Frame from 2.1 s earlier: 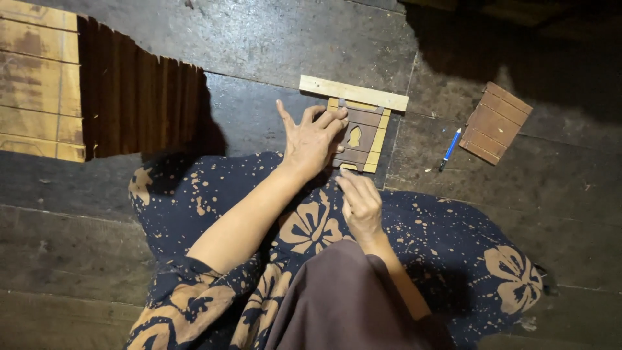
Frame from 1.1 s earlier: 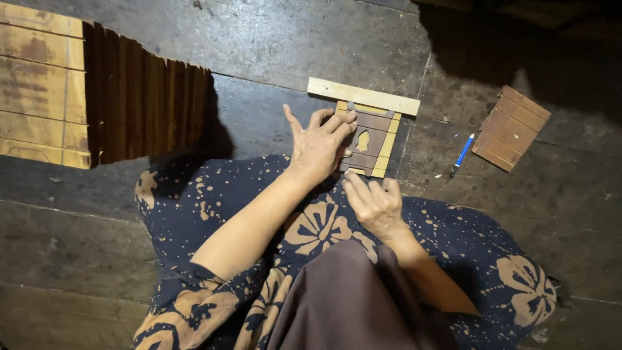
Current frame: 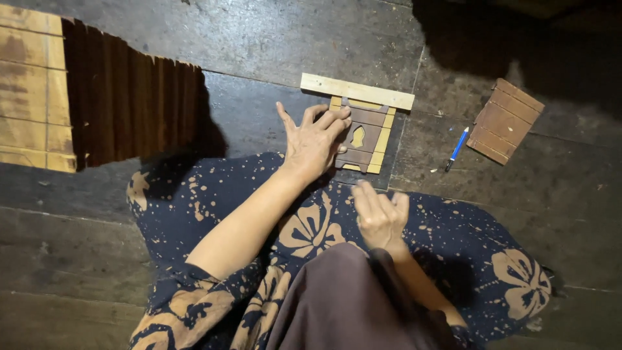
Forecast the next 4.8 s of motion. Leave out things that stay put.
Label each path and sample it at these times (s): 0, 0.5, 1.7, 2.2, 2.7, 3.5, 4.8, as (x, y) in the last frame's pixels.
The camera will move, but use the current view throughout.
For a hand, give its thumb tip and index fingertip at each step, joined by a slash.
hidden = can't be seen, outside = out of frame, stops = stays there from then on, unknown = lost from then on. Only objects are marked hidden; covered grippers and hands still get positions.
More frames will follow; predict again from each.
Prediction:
dark brown template with cutout: (360, 137) (360, 136) (362, 134) (360, 134) (362, 133) (361, 134) (425, 140)
left hand: (340, 144)/(344, 128) (341, 144)/(344, 128) (339, 144)/(345, 128) (340, 144)/(345, 128) (342, 145)/(347, 129) (338, 135)/(341, 111) (362, 199)/(340, 127)
right hand: (356, 190)/(355, 185) (349, 177)/(351, 173) (344, 188)/(340, 180) (372, 182)/(367, 178) (398, 115)/(403, 110) (352, 164)/(359, 144) (417, 175)/(423, 153)

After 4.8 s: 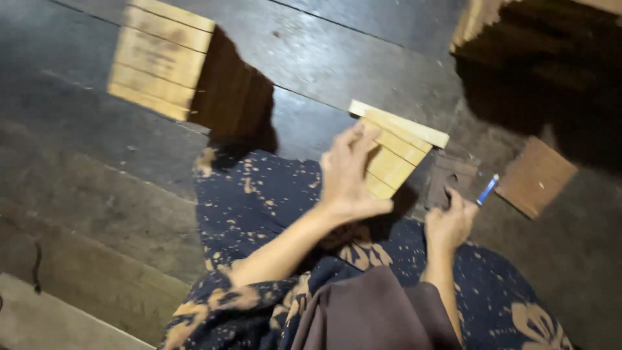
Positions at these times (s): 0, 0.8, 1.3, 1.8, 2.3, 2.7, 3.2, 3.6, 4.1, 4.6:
dark brown template with cutout: (451, 181) (450, 183) (440, 180) (450, 180) (452, 180) (451, 183) (457, 185) (448, 181) (390, 160) (392, 161)
yellow grooved wooden board: (391, 157) (158, 45) (164, 56) stops
brown grooved wooden board: hidden hidden hidden outside (467, 97) (401, 154) (389, 164) (394, 159) stops
left hand: (384, 201)/(377, 133) (187, 103)/(123, 10) (340, 48)/outside outside (447, 112)/(463, 88) (401, 182)/(396, 147) (385, 198)/(390, 159) (377, 192)/(386, 158) (367, 179)/(370, 152) (372, 189)/(379, 158)
right hand: (440, 212)/(448, 192) (441, 212)/(447, 189) (420, 203)/(441, 189) (426, 195)/(451, 188) (429, 194)/(446, 194) (429, 195)/(446, 196) (436, 198)/(451, 198) (423, 195)/(442, 193) (376, 179)/(397, 174) (386, 192)/(403, 183)

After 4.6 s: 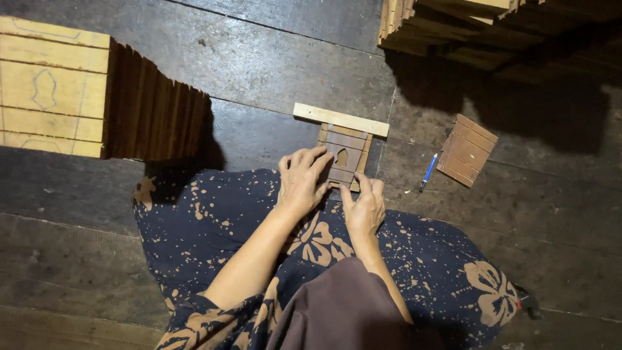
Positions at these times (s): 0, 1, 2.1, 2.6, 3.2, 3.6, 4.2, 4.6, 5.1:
short blue pencil: hidden (387, 190) (387, 173) (373, 161) (369, 160) (370, 143) (353, 187) (373, 149) (358, 175)
left hand: (328, 188)/(330, 157) (333, 191)/(341, 157) (338, 184)/(337, 150) stops
right hand: (342, 188)/(356, 176) (409, 176)/(388, 171) (383, 171)/(389, 168) (369, 157)/(375, 155) (373, 159)/(372, 157) (373, 145)/(372, 142) (355, 187)/(352, 190) (379, 152)/(375, 148) (364, 177)/(358, 175)

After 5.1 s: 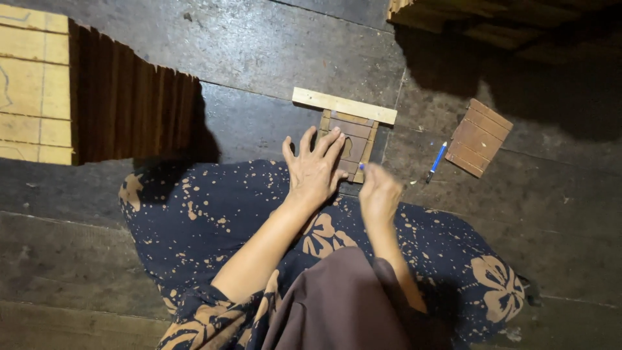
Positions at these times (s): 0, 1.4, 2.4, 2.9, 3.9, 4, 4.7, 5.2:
short blue pencil: (363, 167) (360, 190) hidden hidden hidden hidden (405, 174) (361, 118)
left hand: (342, 176)/(341, 140) (341, 175)/(341, 142) (351, 123)/(373, 64) (350, 118)/(377, 51) (343, 106)/(380, 55) (339, 105)/(379, 56) (340, 131)/(328, 94) (334, 159)/(337, 125)
right hand: (368, 169)/(362, 167) (356, 191)/(356, 186) (336, 150)/(336, 139) (331, 164)/(327, 158) (328, 203)/(323, 202) (345, 201)/(341, 197) (402, 175)/(406, 173) (363, 119)/(362, 114)

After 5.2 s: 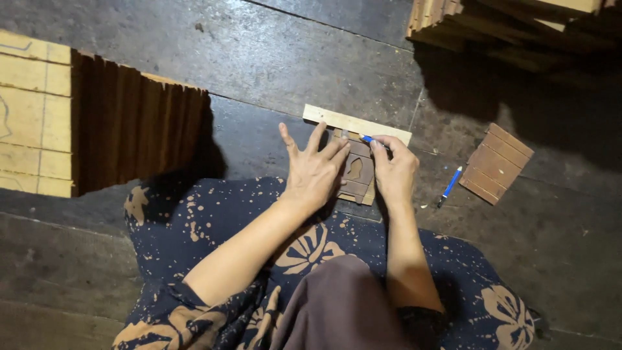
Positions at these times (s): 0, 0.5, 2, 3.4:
short blue pencil: (372, 141) (357, 136) hidden (360, 166)
right hand: (375, 142)/(373, 137) (361, 139)/(359, 135) (370, 150)/(373, 155) (363, 174)/(363, 170)

